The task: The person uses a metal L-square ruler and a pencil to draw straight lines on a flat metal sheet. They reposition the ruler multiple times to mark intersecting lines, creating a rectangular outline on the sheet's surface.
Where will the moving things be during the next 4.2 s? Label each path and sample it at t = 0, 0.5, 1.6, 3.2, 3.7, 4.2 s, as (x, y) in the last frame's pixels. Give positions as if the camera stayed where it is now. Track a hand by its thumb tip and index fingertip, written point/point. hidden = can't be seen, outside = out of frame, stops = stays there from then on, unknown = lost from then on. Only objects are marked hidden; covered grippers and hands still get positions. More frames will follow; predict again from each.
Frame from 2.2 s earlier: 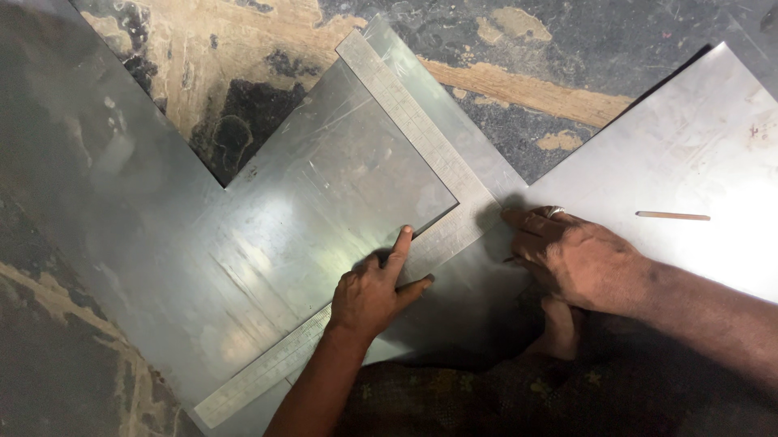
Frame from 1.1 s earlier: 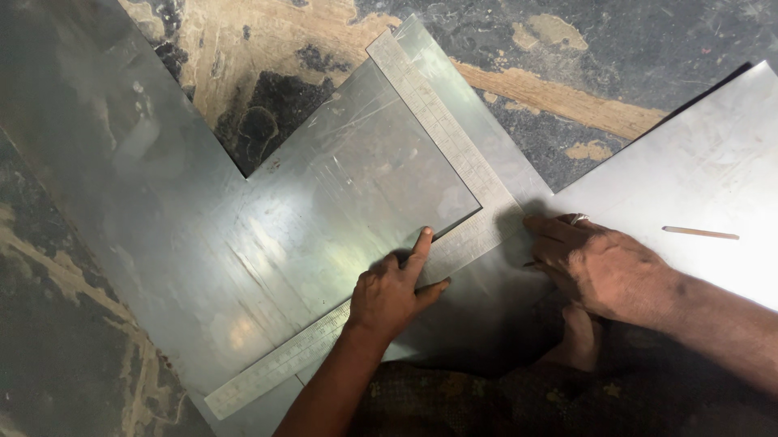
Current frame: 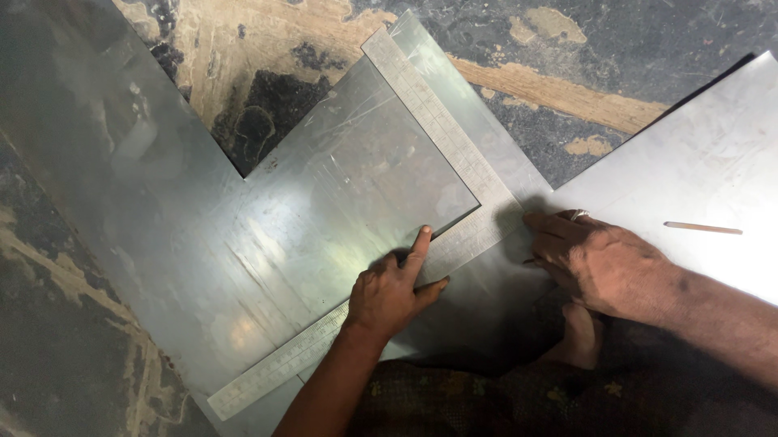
metal L-square ruler: (489, 222) (488, 223) (489, 223) (506, 224) stops
thin marking pencil: (530, 261) (530, 262) (529, 259) (414, 31) hidden hidden
right hand: (576, 262)/(558, 256) (554, 295)/(536, 247) (558, 293)/(555, 249) (403, 28)/(421, 23) unknown

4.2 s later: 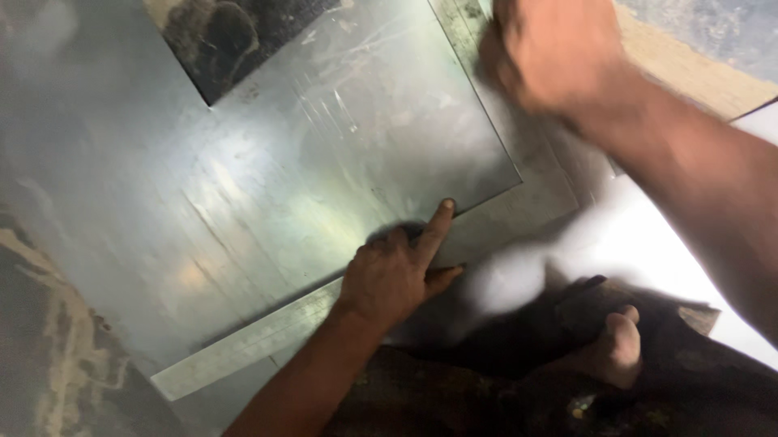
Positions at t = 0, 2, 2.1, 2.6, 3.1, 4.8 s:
right hand: (468, 28)/(503, 33) (490, 45)/(525, 50) (528, 106)/(562, 114) (525, 66)/(559, 59) (482, 54)/(519, 51) unknown

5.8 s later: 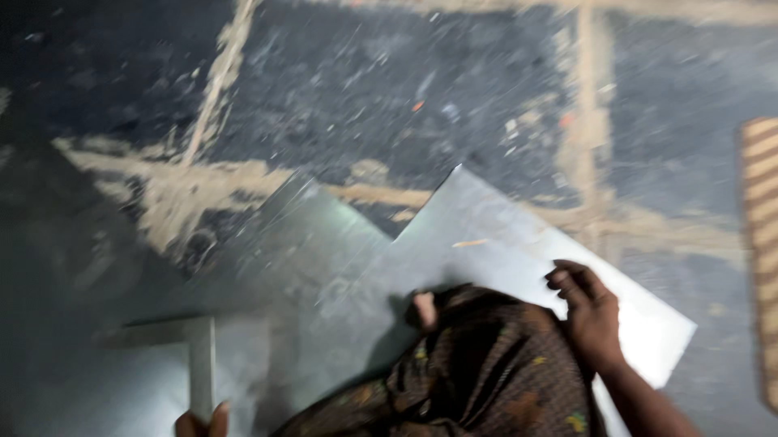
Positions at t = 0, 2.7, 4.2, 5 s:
metal L-square ruler: (201, 334) (157, 368) (472, 250) (668, 344)
thin marking pencil: (551, 276) (754, 411) (728, 394) (699, 405)
left hand: (220, 390)/(192, 409) (260, 395)/(217, 374) (438, 306)/(407, 257) (597, 318)/(609, 284)
right hand: (559, 281)/(554, 273) (758, 413)/(766, 420) (738, 400)/(747, 406) (702, 419)/(716, 414)

